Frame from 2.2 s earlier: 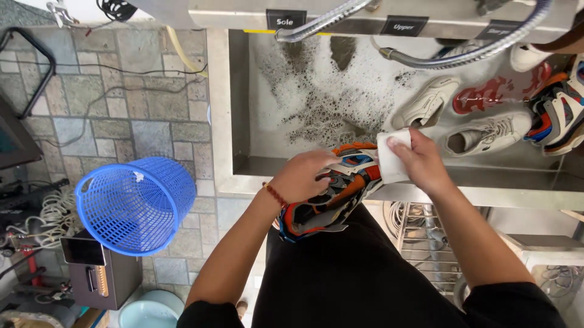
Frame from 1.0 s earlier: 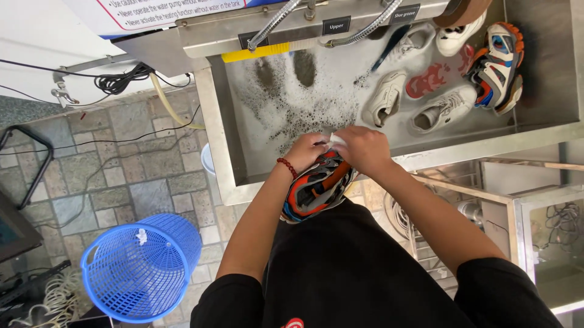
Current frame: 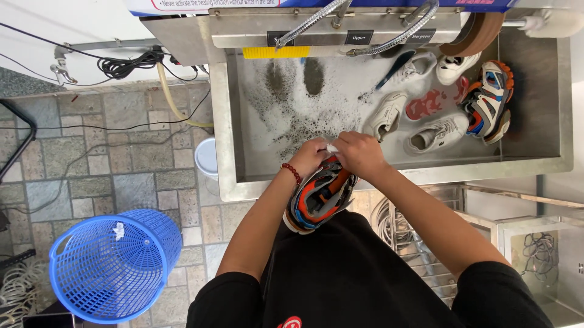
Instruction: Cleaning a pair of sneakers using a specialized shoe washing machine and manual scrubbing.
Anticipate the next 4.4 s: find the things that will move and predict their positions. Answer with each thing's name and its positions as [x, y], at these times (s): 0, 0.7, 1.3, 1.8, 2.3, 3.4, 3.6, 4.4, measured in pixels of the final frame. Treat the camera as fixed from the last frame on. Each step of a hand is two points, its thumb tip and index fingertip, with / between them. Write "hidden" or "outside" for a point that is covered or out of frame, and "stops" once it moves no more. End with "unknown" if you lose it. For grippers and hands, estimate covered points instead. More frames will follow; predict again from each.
orange, white and blue chunky sneaker: [321, 191] [333, 175] [328, 187] [318, 195] [308, 186] [324, 170] [324, 171] [314, 162]
white cleaning sponge: [333, 148] [369, 188] [345, 176] [342, 190] [323, 173] [310, 194] [299, 189] [314, 189]
left hand: [328, 152]/[331, 150] [338, 143]/[332, 144] [293, 180]/[296, 184] [297, 201]/[288, 205] [293, 194]/[293, 200] [290, 185]/[291, 189] [288, 186]/[287, 189] [286, 192]/[288, 196]
right hand: [341, 151]/[339, 145] [380, 171]/[368, 173] [339, 171]/[347, 163] [341, 179]/[342, 167] [341, 159]/[325, 149] [302, 198]/[309, 191] [298, 197]/[306, 189] [314, 196]/[314, 186]

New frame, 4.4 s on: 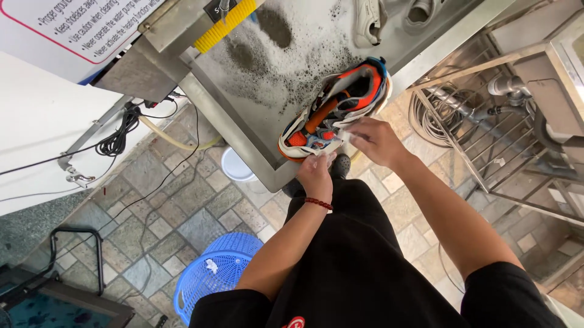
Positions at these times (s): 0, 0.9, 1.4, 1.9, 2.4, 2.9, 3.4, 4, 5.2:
orange, white and blue chunky sneaker: [336, 108] [346, 108] [349, 110] [347, 111] [345, 109] [341, 106] [346, 106] [344, 119] [338, 114]
white cleaning sponge: [348, 136] [381, 108] [369, 148] [358, 151] [359, 147] [356, 145] [364, 143] [378, 62] [367, 90]
left hand: [322, 153]/[327, 156] [340, 147]/[344, 157] [344, 152]/[351, 157] [344, 154]/[348, 153] [344, 158]/[348, 153] [342, 155]/[348, 152] [345, 156]/[350, 157] [335, 160]/[340, 168] [330, 144]/[314, 124]
right hand: [352, 142]/[347, 133] [387, 113]/[372, 98] [371, 161]/[371, 144] [362, 155]/[362, 142] [361, 155]/[358, 143] [362, 153]/[359, 141] [362, 152]/[359, 139] [383, 55]/[375, 54] [363, 105]/[349, 82]

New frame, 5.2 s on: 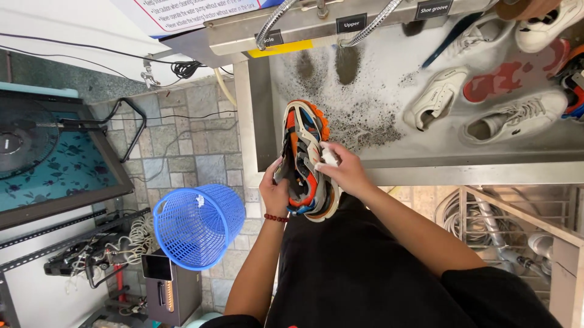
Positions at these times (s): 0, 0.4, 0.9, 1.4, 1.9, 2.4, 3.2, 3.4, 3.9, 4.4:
orange, white and blue chunky sneaker: [307, 160] [293, 153] [278, 141] [285, 155] [281, 161] [247, 157] [243, 150] stops
white cleaning sponge: [329, 159] [316, 162] [314, 168] [315, 176] [312, 180] [283, 161] [307, 138] [325, 123] [345, 119] [333, 114]
left hand: [285, 180]/[281, 158] [267, 177]/[267, 158] [246, 161]/[242, 140] [256, 156]/[260, 137] [246, 171]/[259, 160] [220, 179]/[219, 160] [279, 158]/[284, 151] [275, 162]/[282, 157] [282, 159]/[280, 166] [274, 160]/[274, 170]
right hand: [318, 167]/[321, 144] [302, 174]/[309, 142] [307, 161]/[308, 139] [303, 172]/[313, 150] [300, 176]/[304, 158] [273, 162]/[271, 147] [299, 136]/[300, 123] [326, 131]/[328, 112] [342, 115]/[340, 113] [324, 97]/[321, 108]

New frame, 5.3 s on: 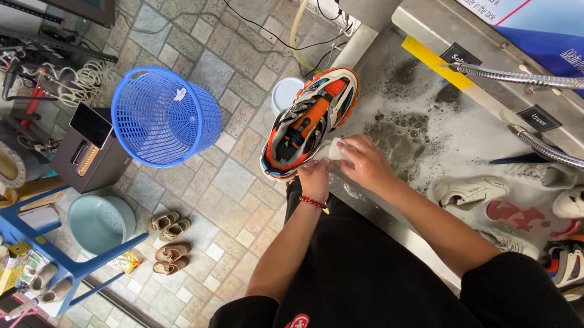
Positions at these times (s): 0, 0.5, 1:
white cleaning sponge: [339, 150] [326, 152] [332, 153]

